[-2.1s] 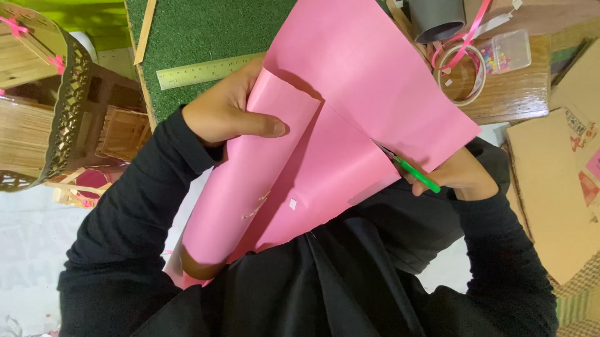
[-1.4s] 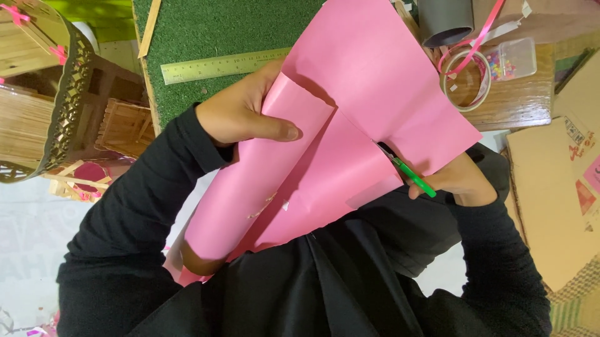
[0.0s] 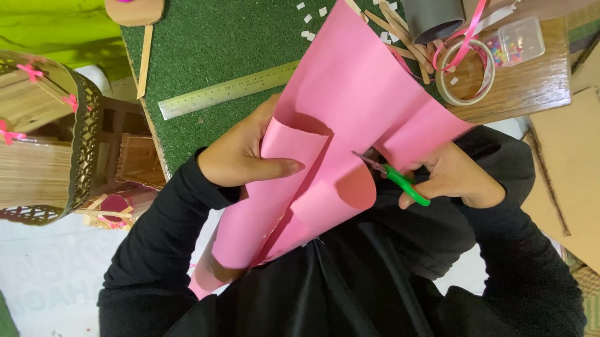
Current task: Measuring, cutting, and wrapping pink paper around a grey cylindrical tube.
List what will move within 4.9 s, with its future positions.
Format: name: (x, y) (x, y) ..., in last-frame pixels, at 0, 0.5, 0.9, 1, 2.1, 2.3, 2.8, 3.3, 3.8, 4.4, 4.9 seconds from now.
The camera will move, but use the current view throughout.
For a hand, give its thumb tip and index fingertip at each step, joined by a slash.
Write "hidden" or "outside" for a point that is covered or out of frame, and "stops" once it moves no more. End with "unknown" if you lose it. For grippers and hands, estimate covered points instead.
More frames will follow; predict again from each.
large pink paper roll: (272, 197) (279, 196) (282, 199) (282, 200) (285, 206) (284, 206) (284, 208) (285, 208) (285, 215) (310, 242) (200, 151)
pink paper strip: (366, 89) (362, 88) (363, 91) (363, 91) (369, 97) (370, 98) (369, 102) (369, 104) (400, 165) (450, 230) (464, 182)
green-handled scissors: (389, 173) (388, 172) (386, 170) (386, 170) (380, 168) (378, 166) (374, 167) (371, 168) (598, 218) (454, 179) (537, 129)
left hand: (292, 168)/(308, 101) (291, 173)/(306, 102) (292, 175)/(307, 105) (292, 177)/(307, 104) (308, 186)/(323, 113) (307, 188)/(324, 118) (306, 185)/(323, 120) (307, 184)/(322, 118) (310, 187)/(347, 123) (365, 199)/(405, 152) (392, 149)/(464, 84)
right hand: (407, 209)/(402, 178) (402, 205)/(412, 185) (399, 205)/(391, 178) (398, 208)/(384, 174) (389, 205)/(381, 177) (386, 203)/(381, 177) (382, 201)/(376, 176) (380, 201)/(372, 174) (558, 238)/(558, 197) (442, 174)/(445, 161) (481, 122)/(536, 101)

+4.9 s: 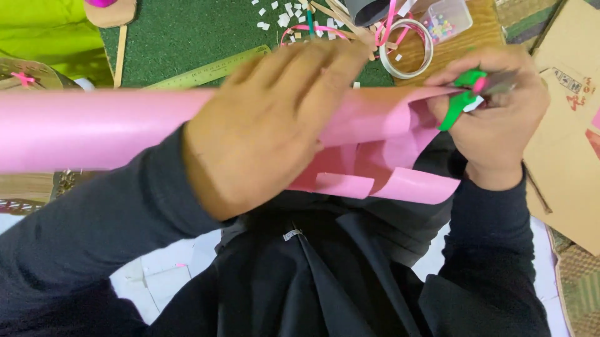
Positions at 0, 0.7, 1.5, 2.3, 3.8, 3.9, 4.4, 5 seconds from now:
large pink paper roll: (150, 126) (404, 50) (386, 71) (436, 84) (403, 65) (403, 65) (379, 55) (384, 57)
pink paper strip: (417, 150) (343, 146) (297, 139) (311, 168) (293, 145) (289, 142) (266, 127) (249, 128)
green-handled scissors: (473, 90) (479, 122) (424, 139) (426, 174) (433, 135) (431, 134) (398, 143) (349, 191)
left hand: (320, 108)/(356, 34) (383, 189)/(315, 118) (312, 155)/(298, 110) (313, 181)/(306, 147) (299, 163)/(230, 134) (299, 161)/(230, 123) (276, 142)/(240, 125) (251, 127)/(232, 110)
right hand: (426, 91)/(465, 63) (436, 102)/(454, 97) (383, 128)/(412, 125) (380, 172)/(410, 151) (387, 146)/(408, 116) (385, 143)/(402, 118) (352, 157)/(376, 121) (336, 239)/(335, 185)

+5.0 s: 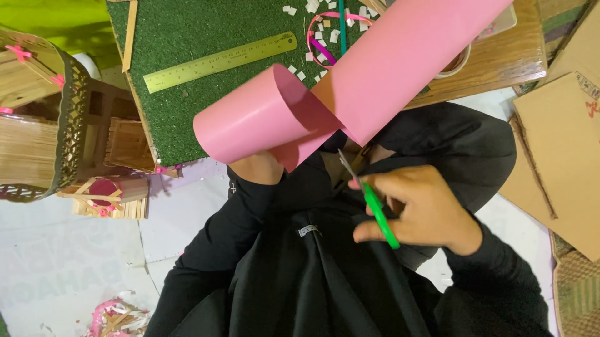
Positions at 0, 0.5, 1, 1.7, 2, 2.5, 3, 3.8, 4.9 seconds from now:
large pink paper roll: (412, 56) (409, 52) (419, 53) (443, 10) outside (444, 4) (447, 5) (449, 5) (446, 11)
pink paper strip: (262, 120) (252, 95) (255, 93) (245, 82) (249, 76) (259, 70) (263, 96) (270, 108) (272, 121)
green-handled scissors: (368, 195) (367, 164) (361, 155) (357, 144) (352, 136) (350, 137) (351, 138) (352, 137) (334, 137)
left hand: (265, 118)/(246, 99) (244, 103)/(240, 84) (243, 99)/(246, 80) (262, 104)/(251, 77) (268, 99)/(252, 75) (266, 93)/(229, 67) (274, 98)/(255, 81) (274, 100)/(263, 89) (277, 107)/(276, 110)
right hand: (352, 243)/(354, 188) (357, 198)/(372, 188) (352, 194)/(358, 175) (352, 185)/(352, 159) (347, 176)/(347, 149) (340, 175)/(347, 153) (340, 172)/(344, 149) (343, 174)/(351, 132) (309, 156)/(328, 138)

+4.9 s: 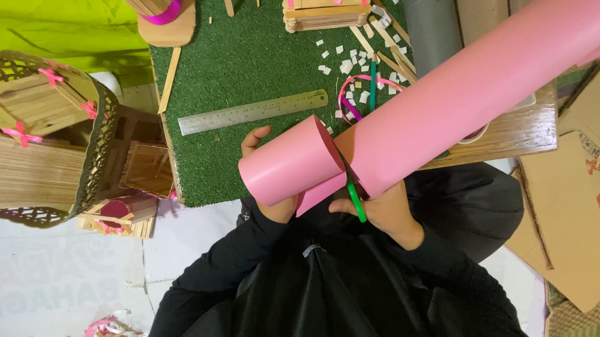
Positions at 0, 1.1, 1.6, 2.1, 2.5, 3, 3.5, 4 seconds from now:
large pink paper roll: (469, 89) (499, 73) (510, 126) (572, 238) outside outside outside outside
pink paper strip: (293, 166) (348, 153) (384, 229) (356, 277) (267, 198) (204, 171) (198, 163) (192, 156)
green-handled scissors: (352, 187) (380, 215) (559, 175) hidden hidden hidden hidden (570, 71)
left hand: (299, 153)/(298, 156) (318, 182)/(324, 178) (344, 230)/(350, 228) (339, 252)/(371, 248) (275, 214)/(311, 204) (196, 196)/(216, 184) unknown
right hand: (326, 203)/(346, 187) (372, 236)/(399, 227) (557, 179)/(537, 134) (595, 200)/outside outside (599, 22)/outside (578, 37)/outside (551, 58)/outside

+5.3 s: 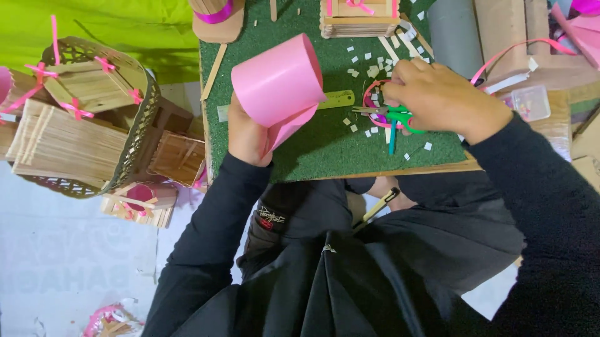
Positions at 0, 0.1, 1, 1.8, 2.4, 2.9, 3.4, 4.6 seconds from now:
pink paper strip: (277, 86) (280, 74) (284, 80) (294, 90) (371, 78) (345, 75) (330, 73) (329, 101)
green-handled scissors: (389, 114) (389, 114) (386, 127) stops
left hand: (274, 99)/(264, 78) (286, 105)/(267, 79) (305, 109)/(276, 77) (308, 120)/(283, 81) (286, 120)/(268, 100) (257, 126)/(254, 66) (236, 100)/(227, 60) (284, 129)/(299, 104)
right hand: (418, 109)/(402, 100) (416, 119)/(403, 102) (414, 136)/(409, 130) (407, 128)/(400, 118) (442, 54)/(448, 33) (435, 68)/(425, 59) (416, 93)/(422, 73) (407, 67)/(380, 60)

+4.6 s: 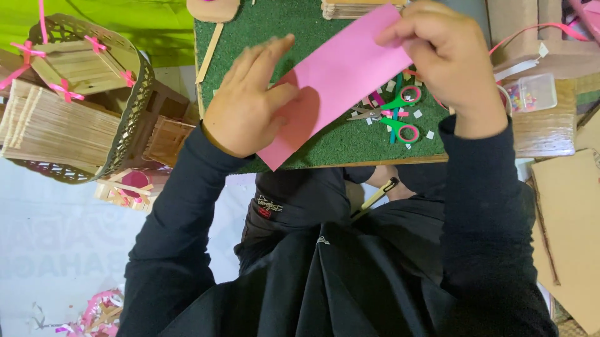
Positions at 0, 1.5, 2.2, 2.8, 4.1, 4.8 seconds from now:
pink paper strip: (328, 84) (227, 132) (288, 119) (288, 108) (294, 124) (293, 126)
steel ruler: hidden (286, 86) (377, 127) (328, 75) (333, 80) (329, 80)
left hand: (280, 115)/(295, 88) (220, 182)/(193, 83) (279, 163)/(267, 83) (269, 144)/(272, 100) (302, 134)/(285, 98) (300, 131)/(285, 99)
right hand: (414, 45)/(384, 38) (321, 94)/(321, 72) (411, 144)/(396, 114) (349, 95)/(342, 64) (362, 91)/(352, 74) (357, 94)/(348, 76)

